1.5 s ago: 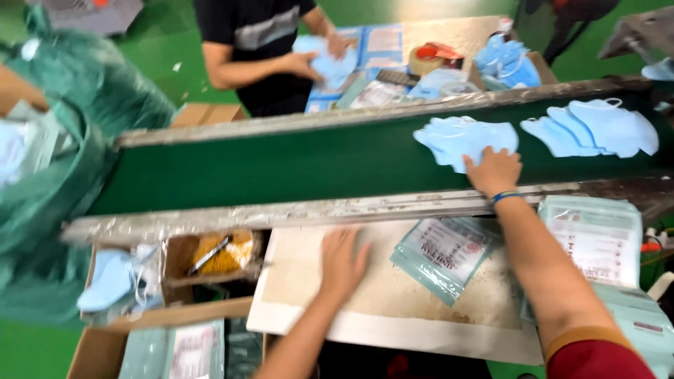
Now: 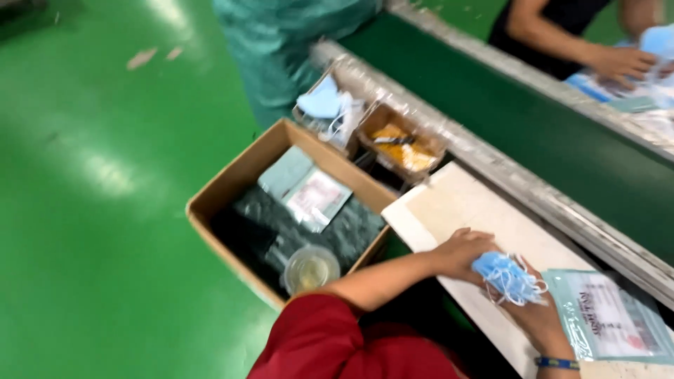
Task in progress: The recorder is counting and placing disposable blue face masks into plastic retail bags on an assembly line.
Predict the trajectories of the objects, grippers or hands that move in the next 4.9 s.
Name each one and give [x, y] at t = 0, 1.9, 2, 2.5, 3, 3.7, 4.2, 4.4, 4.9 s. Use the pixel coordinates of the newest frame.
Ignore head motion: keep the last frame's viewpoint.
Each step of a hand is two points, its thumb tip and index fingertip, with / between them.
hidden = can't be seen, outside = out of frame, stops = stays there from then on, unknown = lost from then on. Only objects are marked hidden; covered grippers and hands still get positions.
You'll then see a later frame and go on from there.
stack of blue face masks: [508, 278] [502, 248] [514, 237] [509, 251] [481, 306] [498, 323] [515, 293] [499, 275] [525, 311]
printed plastic retail bag: [609, 316] [609, 316] [609, 316] [609, 316] [609, 316] [585, 298] [591, 293] [587, 297] [506, 308]
left hand: [484, 283]/[499, 250] [488, 279]/[504, 231] [498, 264]/[513, 230] [494, 269]/[514, 237] [459, 294]/[475, 278] [501, 321]/[520, 309] [501, 280]/[512, 273] [497, 267]/[500, 259] [487, 310]/[498, 313]
right hand: [484, 280]/[509, 254] [502, 270]/[511, 237] [501, 262]/[512, 229] [509, 271]/[526, 240] [501, 322]/[505, 312] [566, 298]/[570, 302] [567, 291]/[557, 275] [538, 286]/[535, 272] [469, 301]/[475, 273]

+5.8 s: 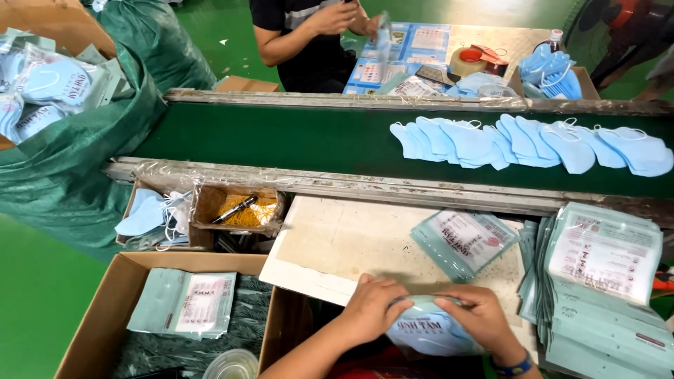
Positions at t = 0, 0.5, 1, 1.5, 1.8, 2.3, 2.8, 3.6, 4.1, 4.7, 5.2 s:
stack of blue face masks: [430, 332] [427, 330] [407, 299] hidden hidden hidden hidden hidden hidden hidden hidden
printed plastic retail bag: [430, 326] [426, 323] [407, 294] hidden hidden hidden hidden hidden hidden hidden hidden
stack of blue face masks: [444, 141] [444, 141] [444, 141] [444, 141] [444, 141] [423, 140] [392, 262] [398, 283] [421, 292] [401, 316] [428, 332]
left hand: [410, 306]/[405, 303] [415, 308]/[406, 305] [381, 288]/[376, 289] [228, 159]/[240, 163] [405, 169]/[385, 163] [422, 149]/[403, 131] [381, 275]/[386, 245] [395, 296]/[390, 262] [400, 305]/[394, 276] [394, 312]/[406, 279] [425, 325]/[430, 293]
right hand: [438, 306]/[432, 299] [452, 302]/[449, 296] [439, 261]/[439, 257] [466, 202]/[472, 188] [486, 170]/[502, 164] [468, 155]/[483, 147] [401, 295]/[397, 246] [402, 293]/[400, 268] [404, 312]/[397, 294] [443, 286]/[446, 275] [436, 254]/[427, 246]

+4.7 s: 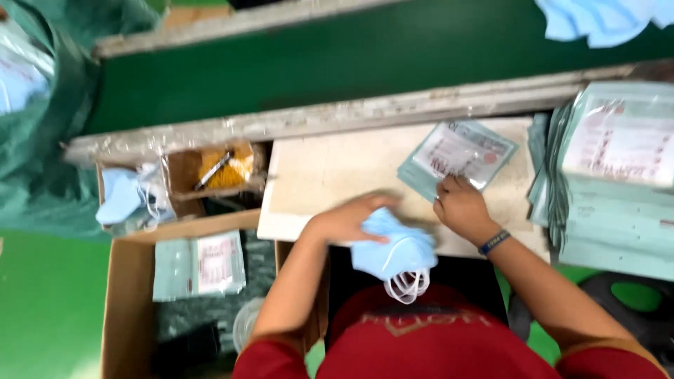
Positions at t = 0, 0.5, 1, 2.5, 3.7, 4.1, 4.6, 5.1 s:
stack of blue face masks: [394, 248] [426, 253] [382, 207] [419, 256] hidden hidden hidden hidden
printed plastic retail bag: [458, 160] [453, 160] [451, 177] [417, 249] hidden hidden hidden hidden
stack of blue face masks: hidden hidden hidden hidden hidden [451, 34] [454, 34] [421, 45]
printed plastic retail bag: hidden hidden hidden [440, 169] [442, 173] [452, 158] stops
left hand: [387, 245]/[397, 207] [423, 246]/[425, 213] [389, 204]/[386, 196] [402, 238]/[397, 235] [211, 175]/[210, 166] [342, 205]/[336, 189] [346, 205]/[340, 192] [351, 164]/[342, 147]
right hand: [438, 203]/[440, 191] [426, 172]/[415, 166] [394, 199]/[393, 179] [434, 233]/[429, 226] [458, 202]/[451, 203] [433, 180]/[430, 172] [438, 64]/[465, 53] [431, 62]/[447, 49]

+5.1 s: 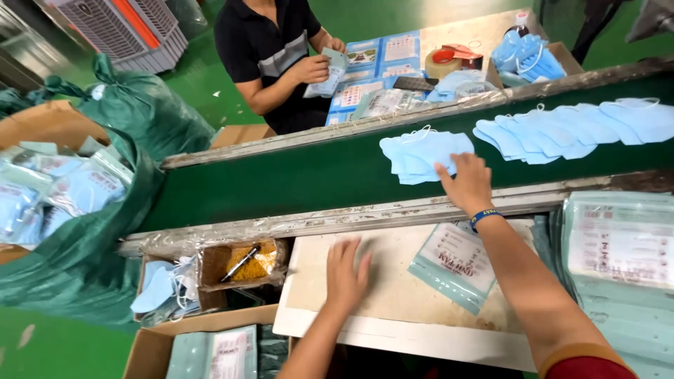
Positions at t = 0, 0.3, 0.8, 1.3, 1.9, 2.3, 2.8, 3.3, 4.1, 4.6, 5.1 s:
stack of blue face masks: [425, 155] [428, 144] [422, 167] [388, 294] [401, 313] [380, 301] [353, 362] [407, 359] [381, 325] [381, 301] [389, 301]
printed plastic retail bag: [456, 264] [456, 264] [456, 264] hidden hidden hidden [413, 228] [400, 264] [420, 279] [412, 285] [416, 288]
left hand: [367, 255]/[359, 239] [398, 150]/[378, 155] [422, 185]/[412, 165] [390, 328]/[375, 273] [405, 326]/[394, 287] [375, 344]/[371, 284] [341, 377]/[354, 348] [397, 364]/[406, 344] [376, 326]/[379, 311] [385, 310]/[388, 293] [390, 308]/[399, 289]
right hand: [436, 167]/[450, 156] [438, 156]/[458, 148] [448, 160]/[446, 146] [399, 323]/[395, 294] [410, 335]/[402, 292] [399, 305]/[392, 286] [428, 239]/[438, 221] [423, 308]/[420, 298] [402, 295]/[396, 289] [391, 312]/[385, 282] [397, 313]/[389, 285]

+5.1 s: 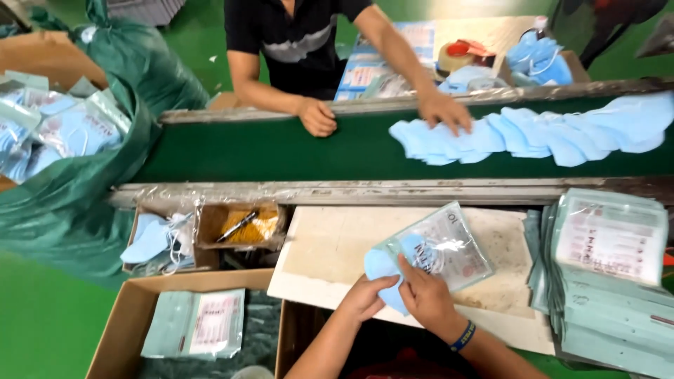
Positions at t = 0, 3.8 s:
stack of blue face masks: [398, 270] [406, 342]
printed plastic retail bag: [437, 253] [413, 334]
left hand: [395, 278]/[403, 263] [417, 319]/[409, 312]

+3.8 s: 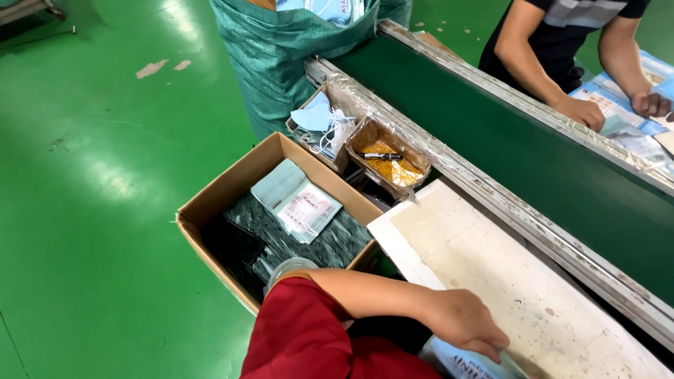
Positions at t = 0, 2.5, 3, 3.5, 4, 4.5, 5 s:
bunch of printed plastic retail bags: hidden [614, 169] [629, 169] outside outside [543, 300] [539, 302]
left hand: [493, 359]/[486, 346] [616, 157]/[629, 153] [633, 156]/[644, 158] outside [643, 195]/[644, 187] [530, 271]/[509, 236] [554, 257]/[559, 228]

